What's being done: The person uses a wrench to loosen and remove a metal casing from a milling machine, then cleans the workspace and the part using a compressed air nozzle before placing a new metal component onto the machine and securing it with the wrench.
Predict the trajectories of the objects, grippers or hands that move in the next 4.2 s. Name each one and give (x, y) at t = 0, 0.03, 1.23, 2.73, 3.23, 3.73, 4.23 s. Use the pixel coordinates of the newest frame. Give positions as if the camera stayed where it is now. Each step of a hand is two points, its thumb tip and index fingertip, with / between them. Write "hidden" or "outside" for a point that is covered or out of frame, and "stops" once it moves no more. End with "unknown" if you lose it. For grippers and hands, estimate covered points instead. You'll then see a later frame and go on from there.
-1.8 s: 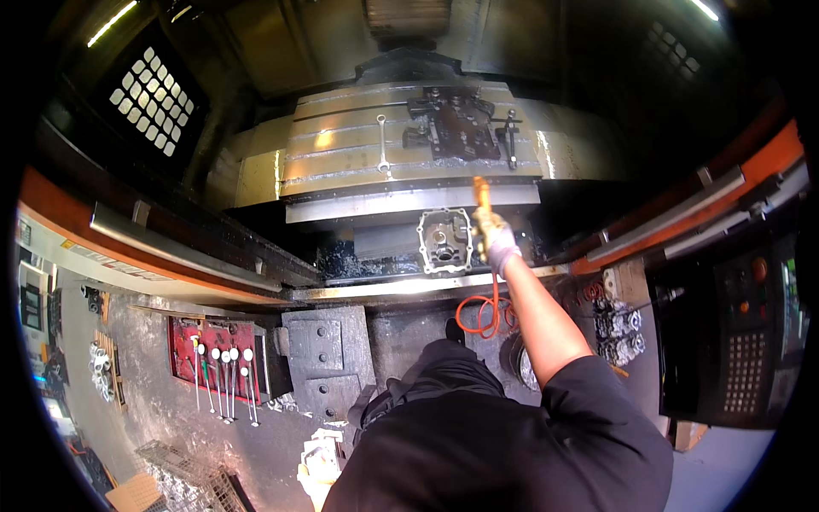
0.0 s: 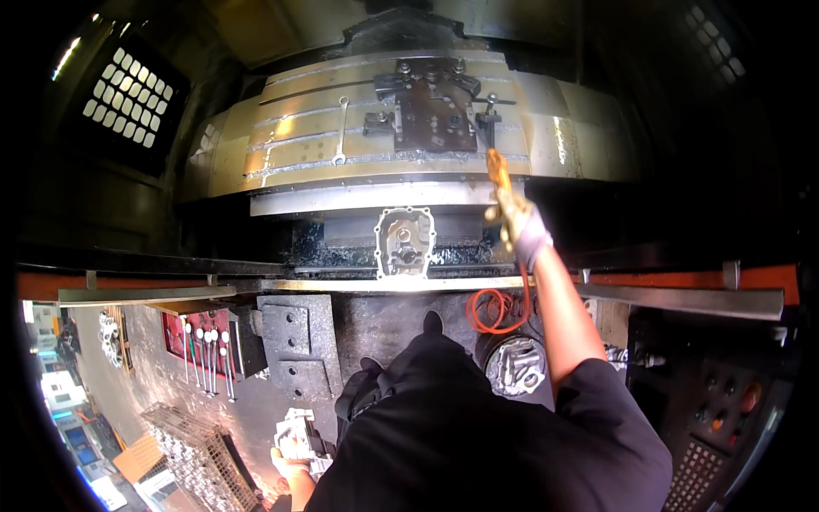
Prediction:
orange air blow gun with hose: (496, 170) (495, 160) (475, 301) (456, 352) (467, 316) (456, 265) (423, 263)
cast aluminium casing: (299, 438) (299, 440) (282, 436) (290, 426) (291, 427) (303, 461) (311, 466)
left hand: (273, 446)/(283, 432) (275, 448)/(284, 434) (261, 439)/(271, 429) (265, 427)/(276, 421) (264, 429)/(275, 422) (281, 460)/(293, 451) (292, 468)/(302, 458)
right hand: (498, 191)/(489, 201) (497, 176)/(489, 189) (467, 324)/(461, 314) (450, 371)/(459, 371) (462, 332)/(470, 339) (452, 278)/(463, 291) (421, 275)/(435, 293)

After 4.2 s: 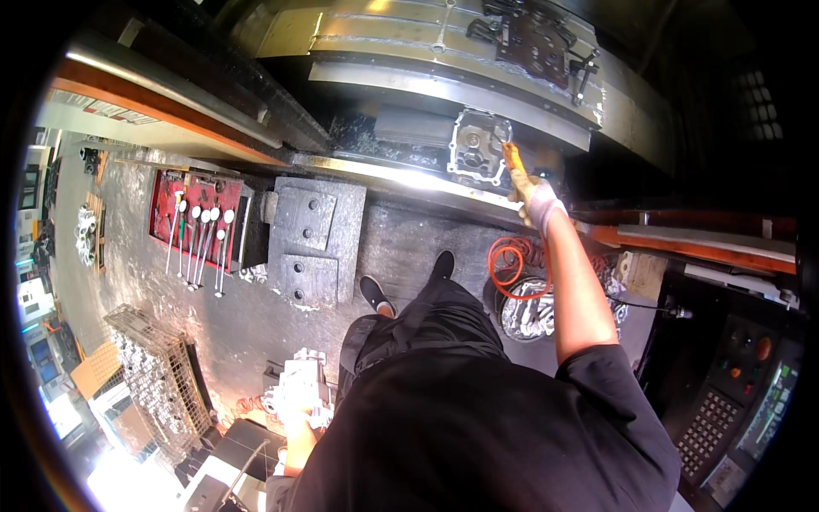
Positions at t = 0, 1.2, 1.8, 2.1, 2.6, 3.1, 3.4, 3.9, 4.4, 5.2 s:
orange air blow gun with hose: (513, 160) (543, 273) (461, 284) (410, 271) (407, 294) (360, 290) (370, 290) (414, 259) (444, 259) (373, 282)
cast aluminium casing: (301, 387) (281, 325) (241, 304) (240, 316) (225, 336) (223, 326) (225, 326) (246, 322) (253, 314) (208, 310)
left hand: (278, 387)/(292, 376) (248, 316)/(264, 314) (196, 317)/(216, 310) (216, 345)/(231, 345) (202, 339)/(218, 335) (190, 338)/(203, 330) (192, 336)/(204, 327) (202, 335)/(221, 318) (219, 319)/(231, 309) (199, 324)/(211, 327)
right hand: (512, 169)/(513, 195) (536, 285)/(531, 291) (473, 294)/(476, 296) (426, 270)/(437, 271) (421, 289)/(433, 294) (378, 292)/(401, 304) (390, 287)/(410, 300) (422, 261)/(442, 270) (451, 257)/(459, 268) (391, 280)/(409, 291)

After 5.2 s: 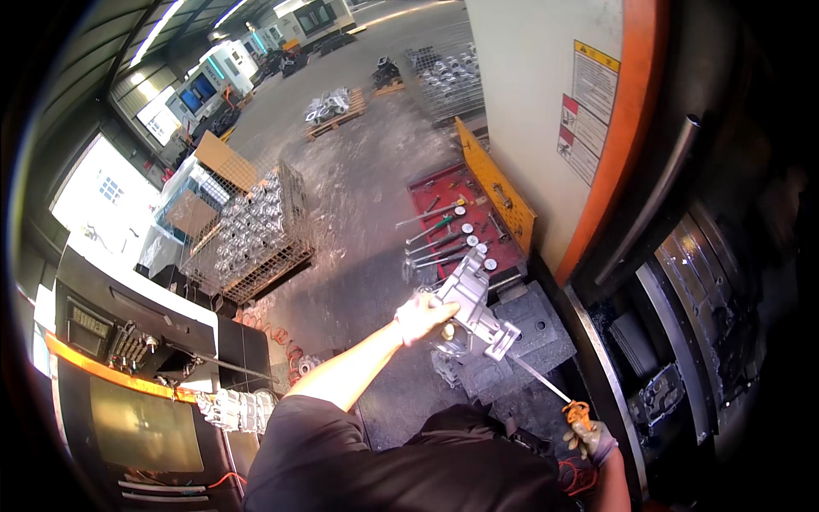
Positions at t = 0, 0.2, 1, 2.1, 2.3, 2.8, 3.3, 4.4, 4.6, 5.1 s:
orange air blow gun with hose: (578, 415) (590, 427) (624, 452) (667, 510) (686, 508) (690, 497) stops
cast aluminium casing: (471, 307) (473, 307) (518, 338) (617, 341) (637, 330) (664, 315) (699, 312) (766, 317) stops
left hand: (456, 306)/(449, 315) (460, 303)/(449, 322) (516, 305)/(516, 312) (609, 371)/(594, 354) (632, 357)/(615, 340) (655, 354)/(643, 341) (708, 313)/(713, 290) (759, 311)/(755, 301) (759, 307)/(756, 292) (758, 302)/(754, 299)
right hand: (576, 423)/(569, 438) (587, 435)/(578, 450) (612, 462)/(601, 472) (661, 500)/(664, 500) (685, 501)/(681, 506) (672, 389)/(670, 387) (702, 339)/(701, 340) (766, 338)/(767, 342) (767, 336)/(768, 340) (761, 333)/(761, 329)

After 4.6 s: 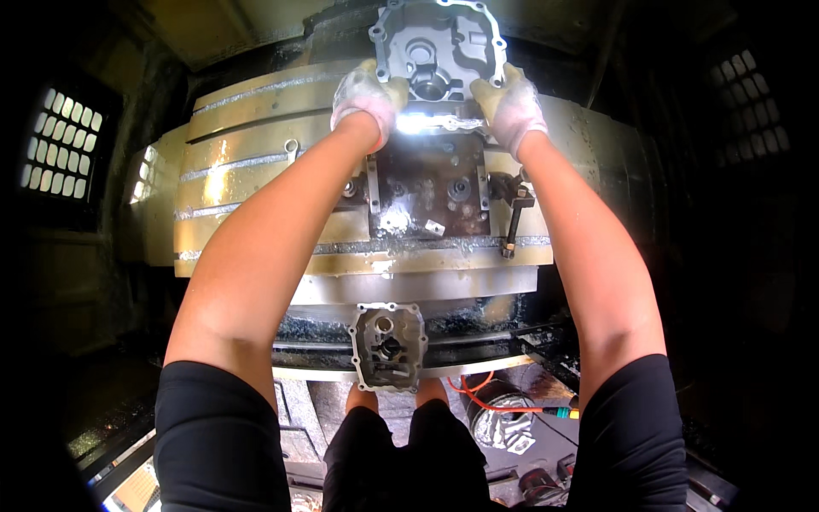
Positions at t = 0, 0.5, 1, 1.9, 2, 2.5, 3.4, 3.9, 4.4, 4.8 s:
cast aluminium casing: (438, 61) (444, 61) (432, 68) (423, 64) (433, 67) (400, 65) (402, 63) (420, 63) (436, 44) (440, 51)
black slotted strap clamp: (480, 122) (480, 122) (480, 122) (480, 122) (480, 122) (480, 109) (467, 96) hidden hidden hidden
left hand: (393, 83)/(368, 67) (392, 69)/(382, 73) (391, 102)/(385, 85) (390, 76)/(376, 60) (394, 76)/(378, 59) (360, 75)/(347, 57) (367, 80)/(354, 59) (389, 79)/(372, 59) (410, 63)/(383, 65) (351, 125)/(338, 93)
right hand: (477, 85)/(493, 77) (465, 80)/(461, 72) (497, 108)/(481, 89) (476, 84)/(487, 73) (497, 105)/(508, 90) (481, 128)/(476, 114) (462, 113)/(456, 96) (461, 103)/(466, 101) (434, 63)/(443, 39) (438, 66)/(451, 52)

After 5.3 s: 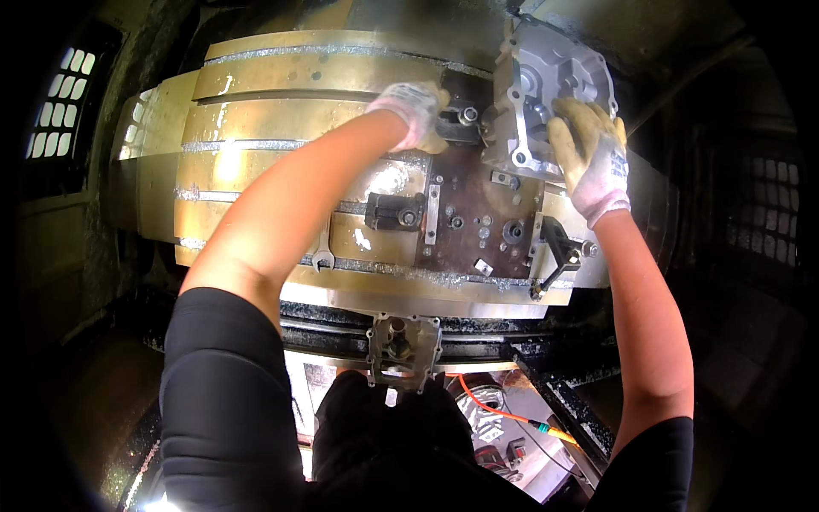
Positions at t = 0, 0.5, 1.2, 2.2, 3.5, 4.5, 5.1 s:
cast aluminium casing: (550, 97) (552, 98) (551, 105) (548, 108) (536, 138) (551, 109) (551, 109)
cast aluminium casing: (404, 351) (404, 351) (404, 351) (404, 351) (404, 351) (406, 341) (433, 370)
left hand: (440, 144)/(434, 109) (454, 144)/(451, 102) (477, 124)/(468, 110) (448, 138)/(440, 99) (473, 126)/(478, 115) (387, 372)/(372, 348) (403, 403)/(398, 383)
right hand: (557, 127)/(563, 109) (555, 129)/(563, 110) (558, 126)/(564, 110) (557, 128)/(562, 110) (564, 130)/(568, 126) (454, 312)/(452, 302) (488, 396)/(485, 369)

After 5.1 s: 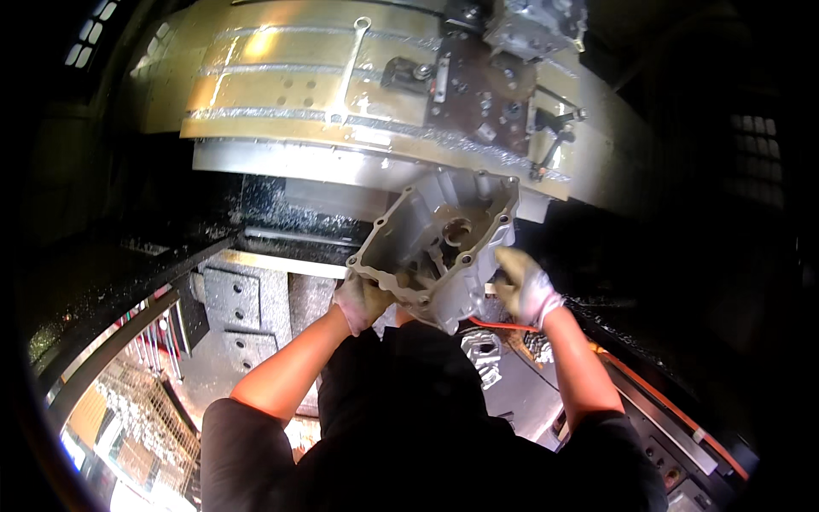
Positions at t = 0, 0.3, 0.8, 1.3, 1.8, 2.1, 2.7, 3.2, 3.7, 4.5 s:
cast aluminium casing: (438, 246) (489, 259) (504, 222) (508, 120) (498, 82) (497, 78) (500, 83) (498, 85) (537, 100) (547, 97)
black strap clamp with long bolt: (555, 124) (555, 124) (555, 124) (555, 124) (555, 124) (555, 124) (555, 124) (555, 124) (532, 131) (547, 116)
left hand: (404, 286)/(398, 266) (449, 301)/(461, 287) (427, 250)/(437, 269) (497, 138)/(470, 121) (496, 82)/(470, 71) (493, 79)/(466, 71) (494, 86)/(479, 88) (484, 91)/(460, 81) (577, 95)/(572, 75) (566, 88)/(561, 78)
right hand: (498, 282)/(494, 245) (514, 340)/(541, 281) (551, 240)/(545, 233) (559, 120)/(557, 130) (552, 68)/(549, 80) (549, 64)/(545, 77) (549, 72)/(548, 84) (535, 70)/(545, 85) (563, 130)/(539, 134) (565, 138)/(567, 108)

